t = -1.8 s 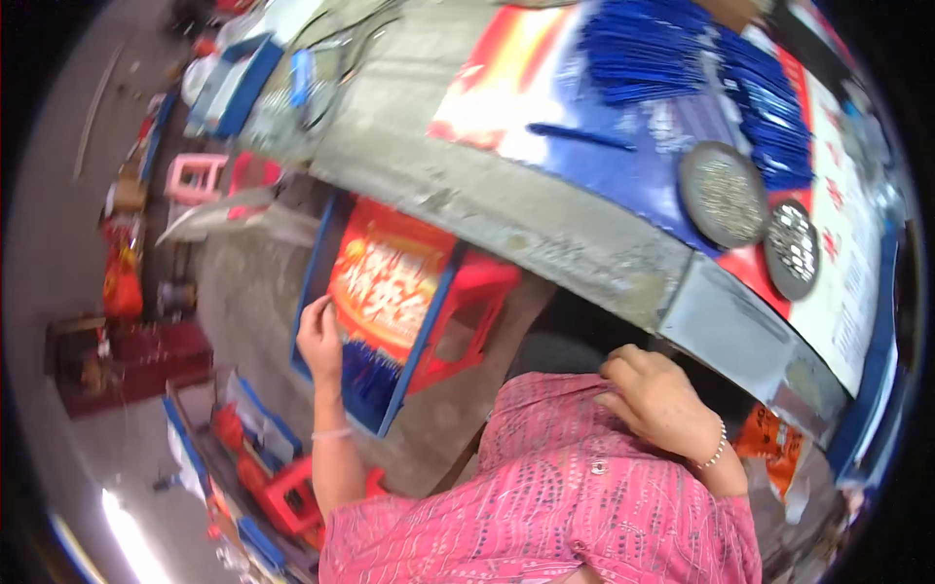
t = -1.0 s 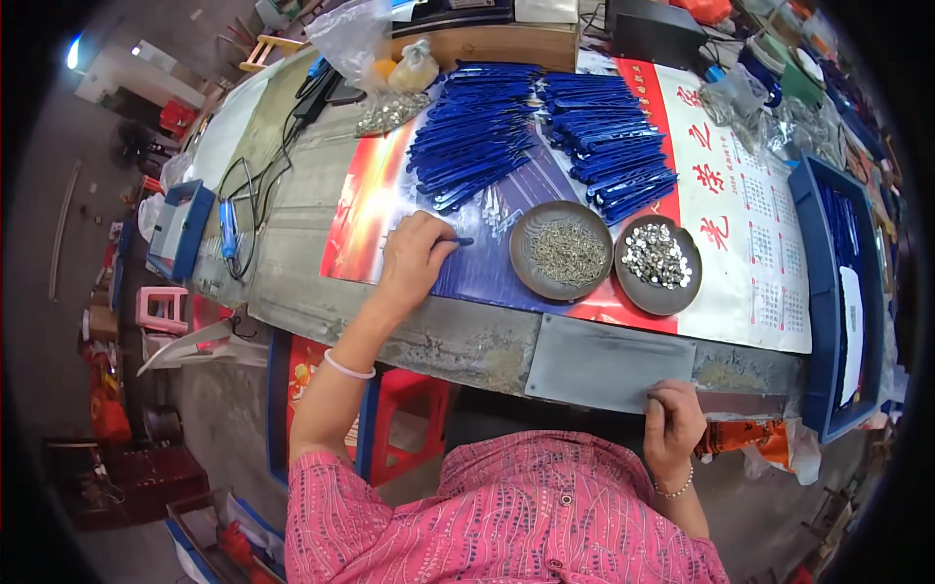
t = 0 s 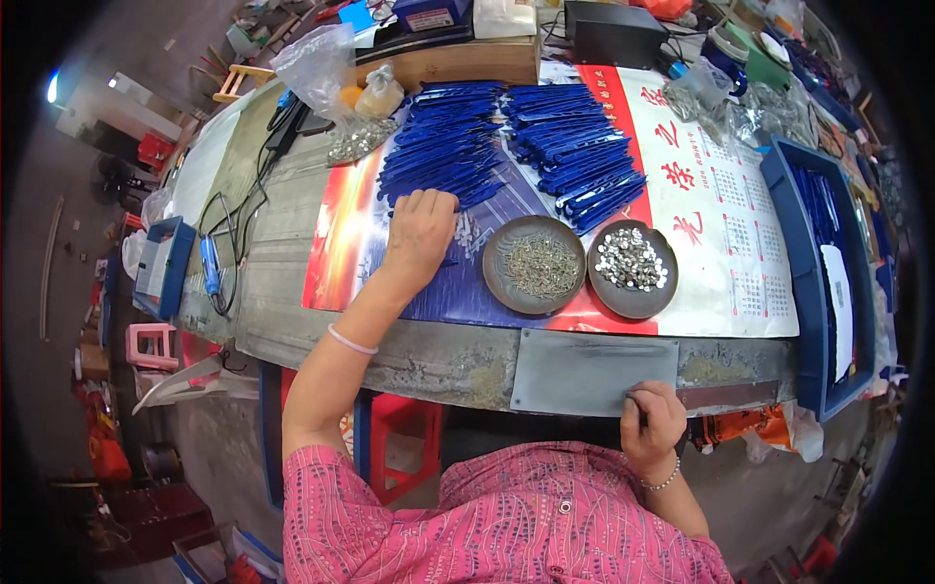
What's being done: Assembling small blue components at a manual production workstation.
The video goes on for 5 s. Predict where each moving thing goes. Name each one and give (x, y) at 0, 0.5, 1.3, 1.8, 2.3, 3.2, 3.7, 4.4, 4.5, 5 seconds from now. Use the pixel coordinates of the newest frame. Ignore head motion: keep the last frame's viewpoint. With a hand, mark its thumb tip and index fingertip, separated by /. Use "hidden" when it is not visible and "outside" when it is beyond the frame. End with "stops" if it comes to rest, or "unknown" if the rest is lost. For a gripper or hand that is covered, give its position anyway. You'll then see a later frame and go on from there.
blue plastic stick: (427, 209) (419, 296) (472, 353) (507, 383) (558, 428) (544, 440) (548, 406) (565, 410) (564, 411) (557, 396)
small metal pin: hidden hidden hidden (550, 271) (582, 432) hidden hidden hidden hidden hidden
left hand: (454, 217)/(453, 210) (422, 321)/(425, 290) (464, 369)/(474, 350) (498, 393)/(504, 377) (541, 433)/(543, 421) (532, 444)/(533, 430) (538, 407)/(548, 390) (551, 421)/(561, 403) (551, 421)/(563, 401) (545, 407)/(556, 390)
right hand: (629, 399)/(635, 395) (605, 333)/(603, 313) (542, 246)/(551, 238) (554, 264)/(557, 271) (560, 418)/(574, 418) (560, 449)/(570, 431) (571, 420)/(579, 416) (663, 318)/(663, 290) (660, 318)/(661, 290) (661, 322)/(665, 311)

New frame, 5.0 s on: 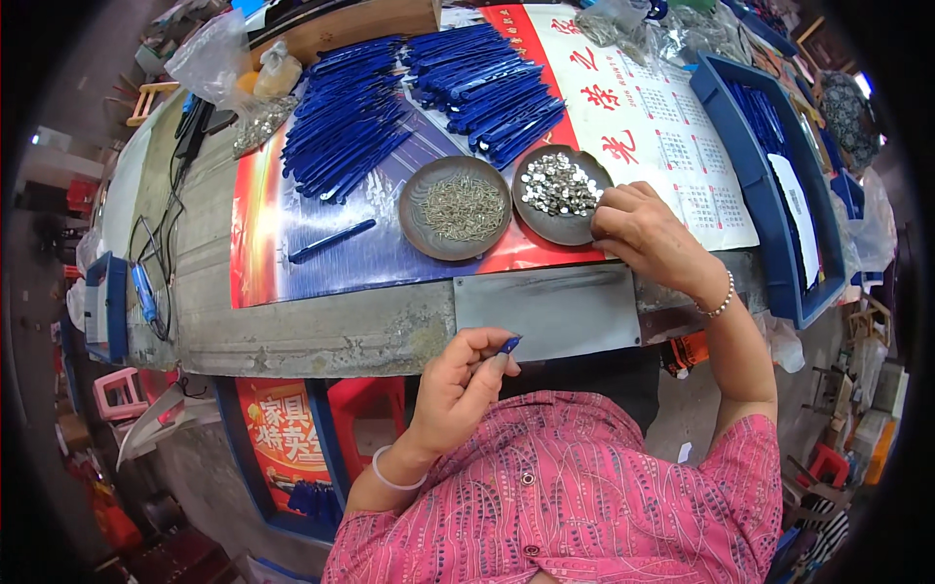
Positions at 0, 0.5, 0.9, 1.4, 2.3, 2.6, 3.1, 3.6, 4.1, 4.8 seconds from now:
blue plastic stick: (507, 346) (497, 336) (508, 334) (492, 343) (529, 335) (543, 332) (554, 349) (561, 362) (547, 351) (573, 303)
left hand: (497, 361)/(505, 340) (487, 348)/(494, 329) (500, 349)/(509, 326) (487, 353)/(493, 337) (496, 345)/(492, 311) (546, 359)/(549, 324) (535, 358)/(547, 341) (552, 383)/(550, 362) (540, 377)/(530, 357) (561, 312)/(578, 291)
right hand: (606, 247)/(608, 234) (518, 214)/(513, 196) (602, 236)/(597, 214) (579, 258)/(586, 250) (521, 366)/(536, 348) (545, 344)/(552, 337) (538, 347)/(552, 346) (582, 352)/(639, 312) (540, 358)/(564, 356) (661, 316)/(649, 322)

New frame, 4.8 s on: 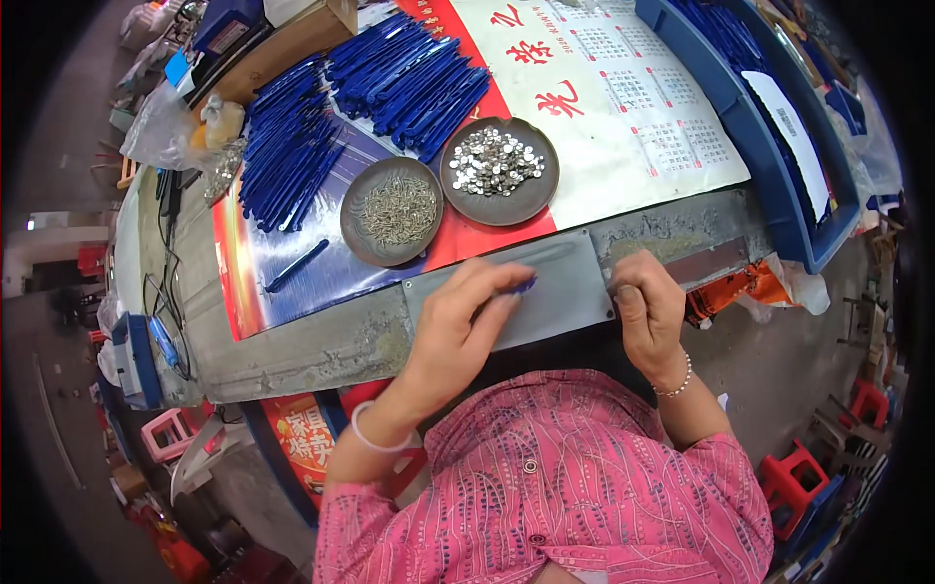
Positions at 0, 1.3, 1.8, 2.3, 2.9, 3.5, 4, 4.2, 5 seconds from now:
blue plastic stick: (520, 286) (511, 279) (492, 331) (478, 332) (480, 353) (483, 354) (460, 363) (454, 364) (332, 488)
small silver cap: hidden hidden hidden (483, 332) (484, 354) (486, 353) (464, 363) hidden hidden
left hand: (510, 297)/(523, 273) (493, 293)/(509, 267) (489, 362)/(468, 324) (478, 367)/(466, 334) (475, 380)/(462, 351) (479, 381)/(470, 357) (460, 389)/(447, 364) (453, 390)/(439, 366) (329, 482)/(325, 478)
right hand: (624, 285)/(619, 291) (565, 314)/(573, 303) (474, 338)/(492, 324) (471, 341)/(486, 330) (480, 357)/(484, 348) (471, 358)/(483, 350) (454, 368)/(462, 355) (456, 367)/(456, 362) (400, 424)/(410, 404)

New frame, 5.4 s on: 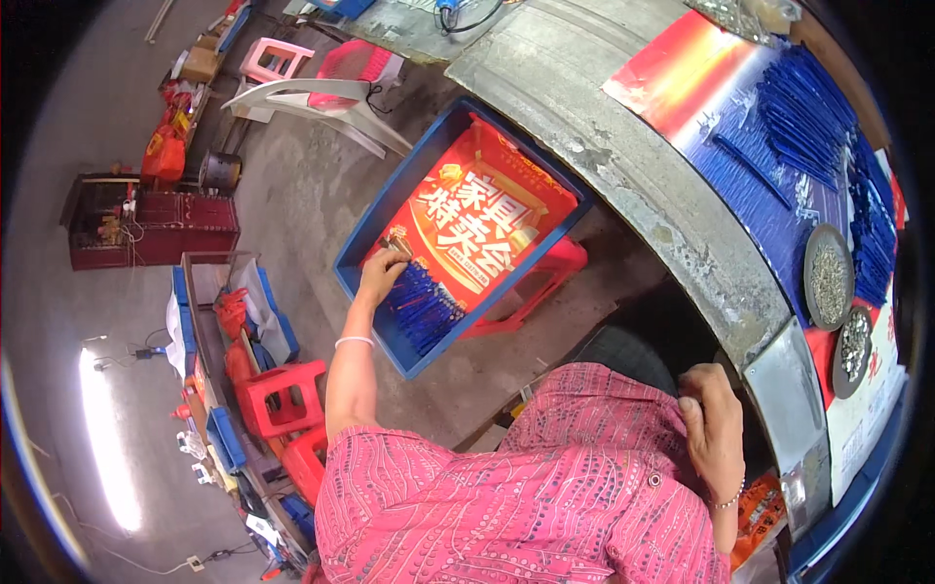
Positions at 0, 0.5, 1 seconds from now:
left hand: (403, 265)/(406, 257) (498, 207)/(506, 191) (760, 187)/(765, 177)
right hand: (682, 398)/(691, 385) (662, 417)/(674, 395) (708, 461)/(721, 445)

